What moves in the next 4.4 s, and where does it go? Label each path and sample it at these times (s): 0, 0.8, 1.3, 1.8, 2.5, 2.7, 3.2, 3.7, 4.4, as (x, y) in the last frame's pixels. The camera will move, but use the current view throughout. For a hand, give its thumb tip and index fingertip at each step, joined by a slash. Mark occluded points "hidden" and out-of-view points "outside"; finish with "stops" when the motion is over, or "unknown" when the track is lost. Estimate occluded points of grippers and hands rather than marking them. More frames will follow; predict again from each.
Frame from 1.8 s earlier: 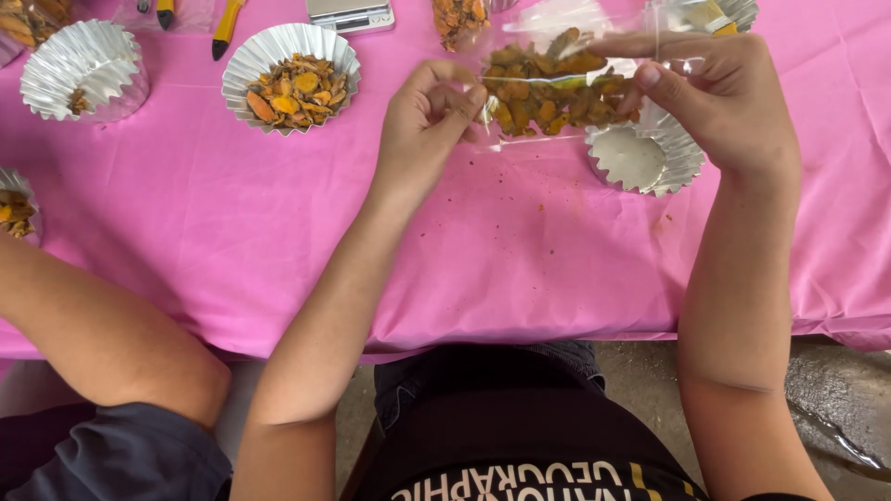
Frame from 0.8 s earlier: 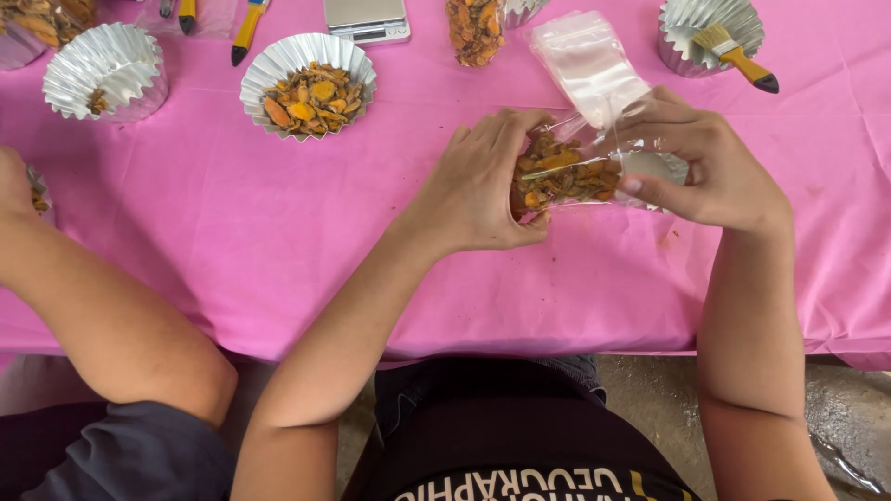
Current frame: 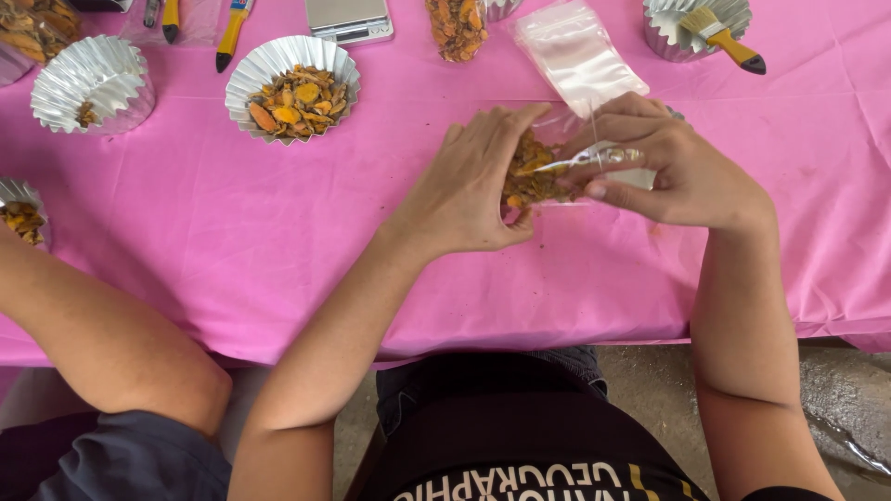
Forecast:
clear zip bag of dried turmeric slices: (554, 164) (552, 163) (558, 150) (568, 151) (566, 153) (567, 151) (561, 157) (559, 160) (566, 152)
left hand: (537, 231)/(543, 113) (535, 211)/(535, 96) (549, 229)/(532, 86) (533, 223)/(538, 122) (557, 221)/(526, 117) (491, 113)/(518, 123) (496, 118)/(503, 131) stops
right hand: (585, 193)/(560, 184) (606, 169)/(595, 173) (631, 131)/(613, 161) (662, 107)/(626, 142) (639, 154)/(602, 153) (655, 133)/(614, 129) (654, 143)/(607, 133) (646, 168)/(587, 132) (676, 159)/(611, 152)

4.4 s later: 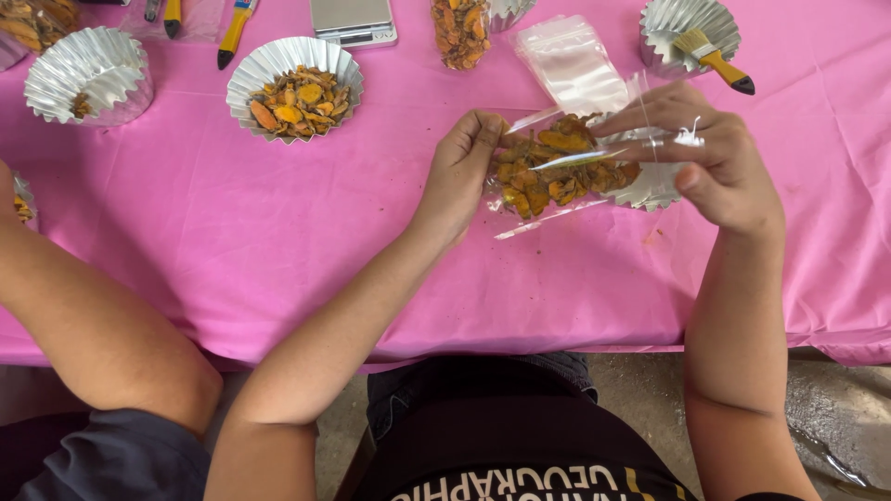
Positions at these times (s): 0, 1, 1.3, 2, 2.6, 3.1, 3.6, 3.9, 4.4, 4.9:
clear zip bag of dried turmeric slices: (568, 161) (561, 163) (557, 167) (563, 116) (576, 141) (575, 147) (597, 120) (591, 143) (550, 168) (543, 184)
left hand: (496, 122)/(507, 137) (495, 120)/(508, 132) (497, 119)/(511, 121) (476, 105)/(483, 110) (496, 139)/(479, 100) (546, 209)/(527, 148) (525, 148)/(518, 106) (508, 127)/(521, 117) (512, 161)/(578, 187) (494, 164)/(590, 196)
right hand: (677, 171)/(613, 163) (656, 176)/(605, 161) (627, 184)/(587, 156) (635, 132)/(588, 106) (649, 138)/(620, 155) (653, 112)/(598, 114) (643, 83)/(618, 119) (624, 83)/(606, 135) (597, 40)/(602, 102) (612, 71)/(607, 111)

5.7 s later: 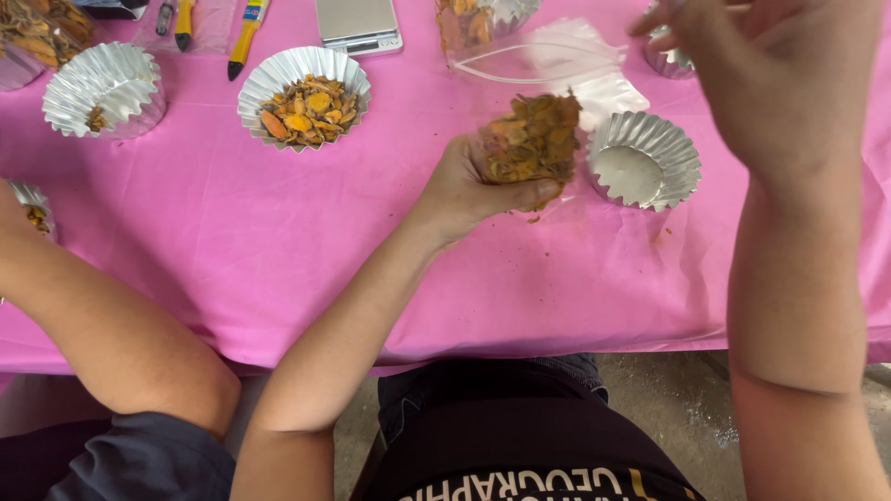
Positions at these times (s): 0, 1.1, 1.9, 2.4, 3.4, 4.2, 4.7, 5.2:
clear zip bag of dried turmeric slices: (532, 132) (518, 111) (515, 101) (541, 54) (530, 56) (511, 57) (566, 54) (561, 69)
left hand: (553, 194)/(559, 157) (478, 110)/(488, 76) (466, 98)/(468, 80) (524, 134)/(477, 48) (506, 131)/(507, 94) (511, 136)/(521, 135) (521, 141)/(530, 133) (513, 143)/(522, 143)
right hand: outside/(667, 23) (583, 78)/(570, 99) (573, 114)/(563, 108) (595, 68)/(594, 79) (534, 138)/(586, 65) (503, 131)/(511, 136) (559, 115)/(559, 126) (575, 129)/(581, 154)

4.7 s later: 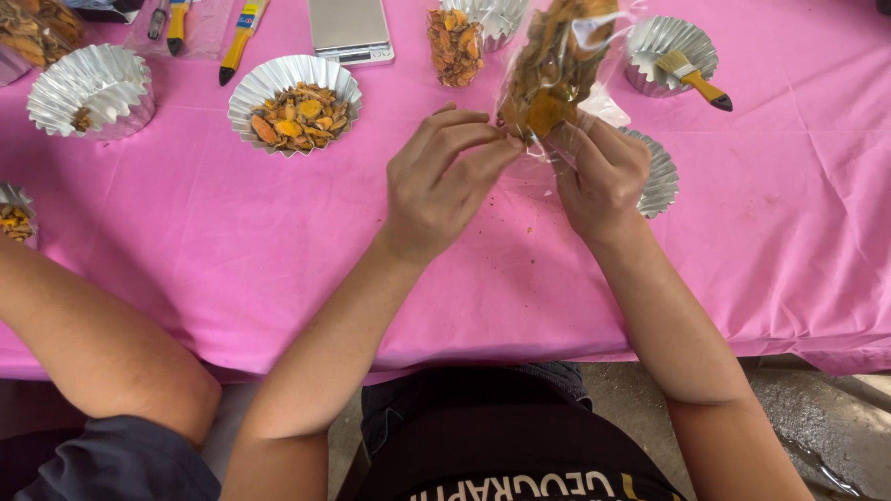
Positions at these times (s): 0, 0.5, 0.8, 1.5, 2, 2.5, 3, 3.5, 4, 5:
clear zip bag of dried turmeric slices: (557, 67) (552, 81) (533, 81) (610, 129) (648, 118) (627, 137) (635, 138) (631, 144) (628, 147) (589, 125)
left hand: (514, 147)/(522, 140) (506, 148)/(515, 149) (492, 143)/(486, 161) (513, 150)/(507, 158) (548, 191)/(523, 194) (523, 160)/(533, 166) (535, 170)/(549, 162) (534, 170)/(547, 172) (537, 175)/(545, 168) (508, 156)/(507, 156)
right hand: (550, 125)/(549, 136) (565, 140)/(570, 164) (523, 162)/(539, 180) (625, 228)/(577, 42) (745, 92)/(666, 48) (690, 122)/(667, 56) (705, 127)/(734, 34) (685, 149)/(747, 40) (674, 154)/(749, 37) (709, 65)/(764, 20)

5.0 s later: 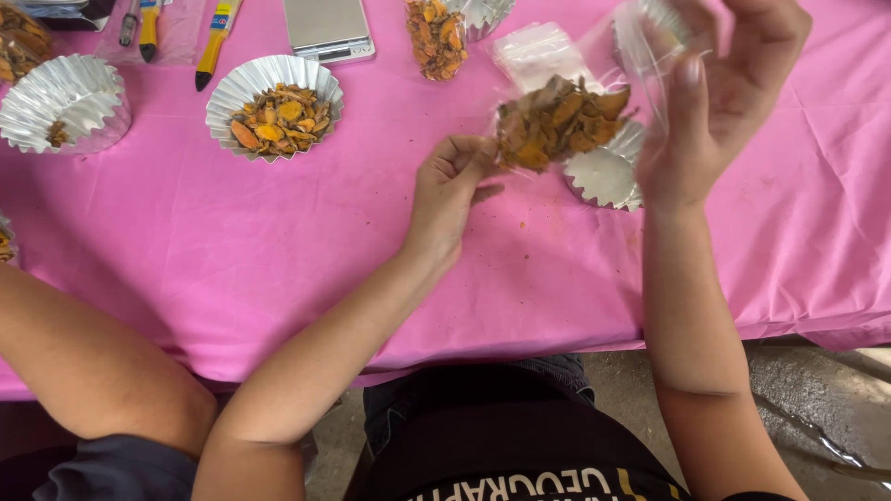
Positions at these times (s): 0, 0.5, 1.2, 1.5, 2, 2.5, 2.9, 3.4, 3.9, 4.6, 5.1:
clear zip bag of dried turmeric slices: (568, 117) (561, 116) (630, 174) (565, 205) (538, 217) (543, 226) (526, 192) (543, 210) (552, 224) (549, 210) (545, 211)
left hand: (490, 152)/(489, 151) (484, 137)/(495, 147) (510, 155)/(471, 117) (527, 233)/(595, 180) (553, 276)/(572, 198) (562, 271)/(571, 175) (538, 215)/(518, 127) (549, 224)/(542, 149) (569, 229)/(564, 166) (557, 237)/(555, 146) (559, 225)/(576, 183)
right hand: (685, 52)/(738, 2) (604, 39)/(590, 75) (659, 93)/(636, 122) (611, 121)/(570, 129) (551, 195)/(603, 214) (606, 275)/(586, 211) (688, 168)/(707, 166) (621, 306)/(616, 249) (618, 322)/(570, 244) (623, 266)/(587, 221) (602, 127)/(603, 119)

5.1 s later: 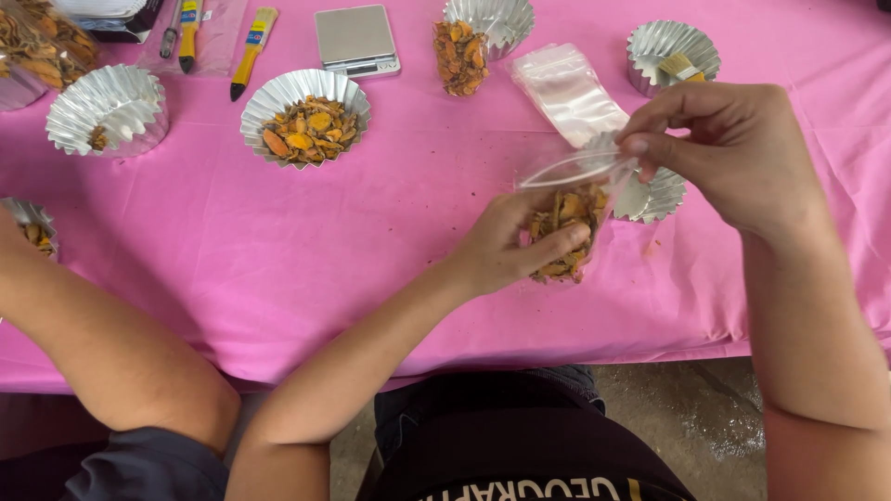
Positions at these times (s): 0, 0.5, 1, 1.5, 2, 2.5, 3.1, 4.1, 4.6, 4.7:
clear zip bag of dried turmeric slices: (568, 220) (516, 194) (520, 190) (531, 201) (537, 194) (541, 177) (542, 180) (556, 154) (518, 123) (491, 85)
left hand: (584, 232)/(598, 194) (529, 160)/(529, 132) (530, 163)/(526, 141) (533, 168)/(533, 162) (517, 153)/(515, 143) (505, 143)/(504, 133) (499, 137)/(496, 128) (568, 220)/(565, 163) (479, 122)/(481, 116) (457, 89)/(460, 89)
right hand: (625, 141)/(626, 134) (553, 140)/(554, 137) (547, 151)/(558, 150) (546, 160)/(551, 160) (557, 146)/(565, 144) (565, 132)/(570, 134) (585, 114)/(570, 111) (625, 82)/(613, 78) (546, 42)/(531, 39) (526, 14)/(520, 10)

